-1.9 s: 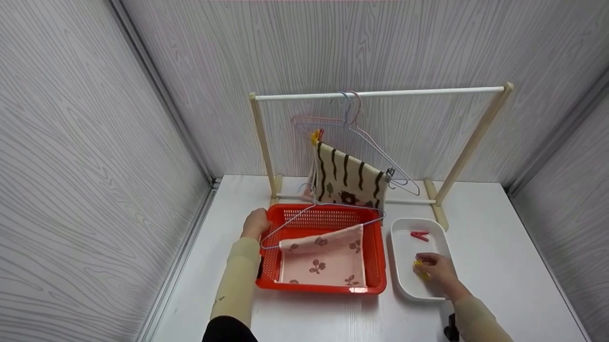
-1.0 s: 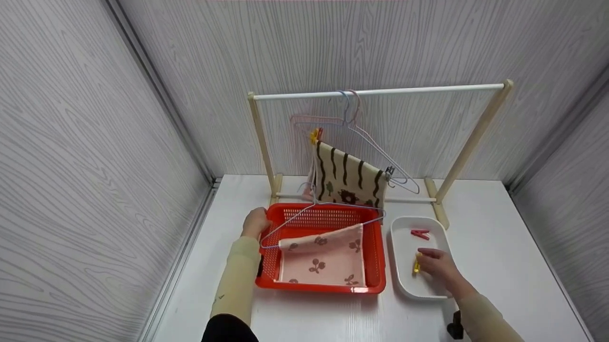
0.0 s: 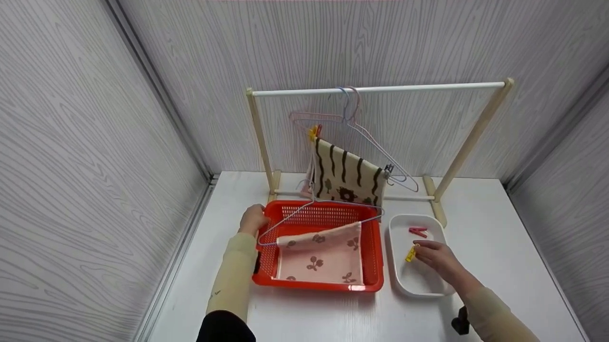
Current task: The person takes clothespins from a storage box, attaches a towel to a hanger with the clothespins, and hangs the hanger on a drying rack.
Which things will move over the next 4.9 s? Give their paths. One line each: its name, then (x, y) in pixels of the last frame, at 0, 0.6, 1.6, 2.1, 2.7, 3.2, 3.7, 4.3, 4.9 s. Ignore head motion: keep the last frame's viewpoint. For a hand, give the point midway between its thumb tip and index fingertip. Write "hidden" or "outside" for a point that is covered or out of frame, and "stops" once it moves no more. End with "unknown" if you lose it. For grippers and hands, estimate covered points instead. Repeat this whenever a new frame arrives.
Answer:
left hand: (263, 212) (262, 214) (271, 227) (274, 239) (272, 236) (276, 231) (280, 232) (283, 235) (278, 229)

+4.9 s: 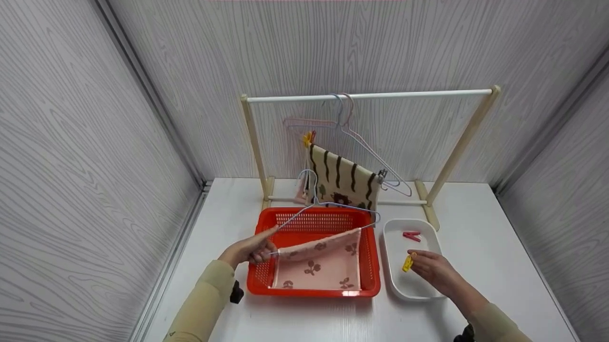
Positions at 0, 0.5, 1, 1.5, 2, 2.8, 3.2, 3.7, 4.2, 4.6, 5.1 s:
yellow clothespin: (407, 263) (409, 262) (412, 262) (412, 262) (413, 262) (413, 263) (414, 260) (416, 256) (412, 246) (409, 237) (403, 224)
blue wire hanger: (317, 204) (329, 218) (333, 219) (330, 216) (330, 209) (334, 192) (339, 183) (345, 165) (352, 163) (355, 162) (360, 163)
pink floral towel: (319, 264) (318, 267) (318, 267) (315, 264) (314, 260) (318, 242) (322, 238) (331, 227) (337, 225) (342, 229) (346, 229)
left hand: (273, 235) (274, 234) (273, 227) (269, 224) (268, 218) (268, 201) (271, 194) (272, 186) (280, 183) (282, 183) (288, 185)
right hand: (403, 248) (406, 247) (406, 247) (408, 248) (407, 248) (410, 248) (411, 246) (414, 241) (408, 230) (407, 223) (403, 210)

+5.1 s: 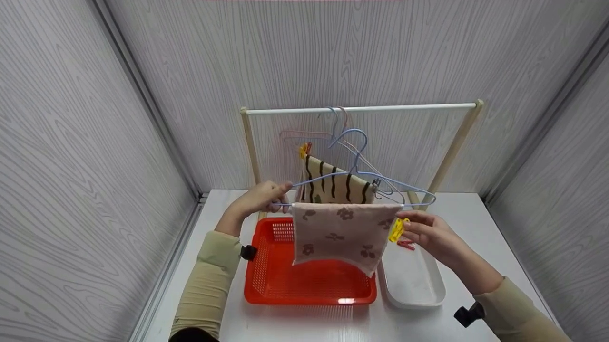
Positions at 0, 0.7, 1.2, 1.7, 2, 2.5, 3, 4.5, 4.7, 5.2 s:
yellow clothespin: (397, 230) (380, 215) (351, 213) (340, 210) (332, 207) (322, 207) (314, 202) (308, 208) stops
blue wire hanger: (355, 172) (359, 175) (361, 178) (364, 178) (366, 179) (367, 179) (369, 181) (368, 186) stops
left hand: (286, 193) (292, 196) (294, 197) (296, 197) (299, 197) (302, 196) (301, 197) (299, 200) stops
right hand: (397, 216) (379, 200) (349, 201) (339, 198) (332, 195) (324, 195) (314, 190) (306, 200) stops

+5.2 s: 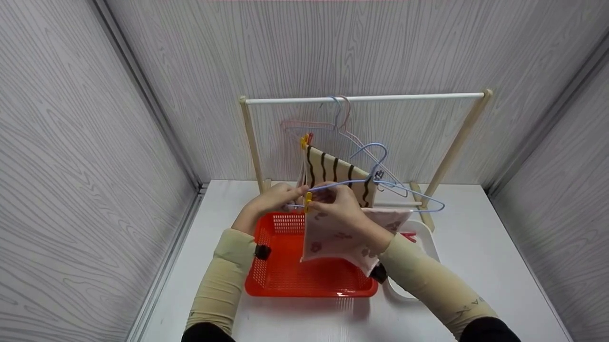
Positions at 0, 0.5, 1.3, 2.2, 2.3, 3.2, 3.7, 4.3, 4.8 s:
right hand: (305, 193) (309, 196) (326, 210) (354, 225) (359, 226) (389, 228) (403, 226) (410, 229) (409, 232)

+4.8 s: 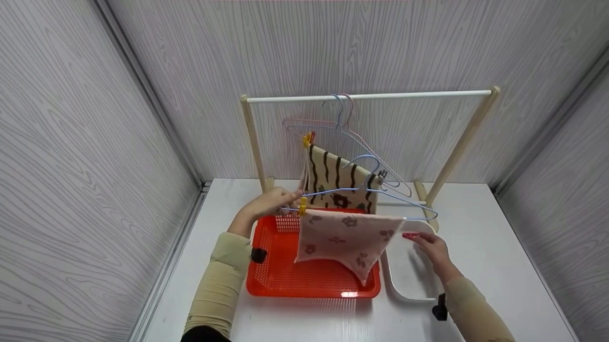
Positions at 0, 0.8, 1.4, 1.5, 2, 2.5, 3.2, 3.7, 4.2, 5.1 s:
red clothespin: (411, 237) (411, 235) (410, 237) (411, 237) (410, 238) (406, 241) (407, 239) (404, 239) (404, 240) (401, 247)
right hand: (413, 232) (406, 230) (406, 235) (406, 236) (406, 242) (404, 244) (405, 239) (401, 244) stops

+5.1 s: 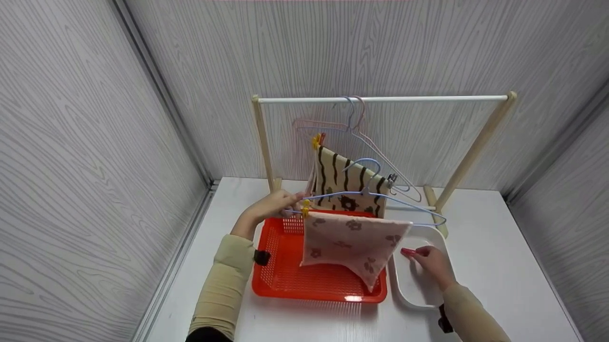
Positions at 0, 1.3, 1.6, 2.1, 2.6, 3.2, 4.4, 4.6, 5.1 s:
red clothespin: (409, 253) (416, 255) (416, 254) (422, 246) (424, 240) (426, 232) (417, 228) stops
right hand: (408, 249) (417, 246) (418, 243) (425, 236) (427, 233) (430, 226) (419, 225) stops

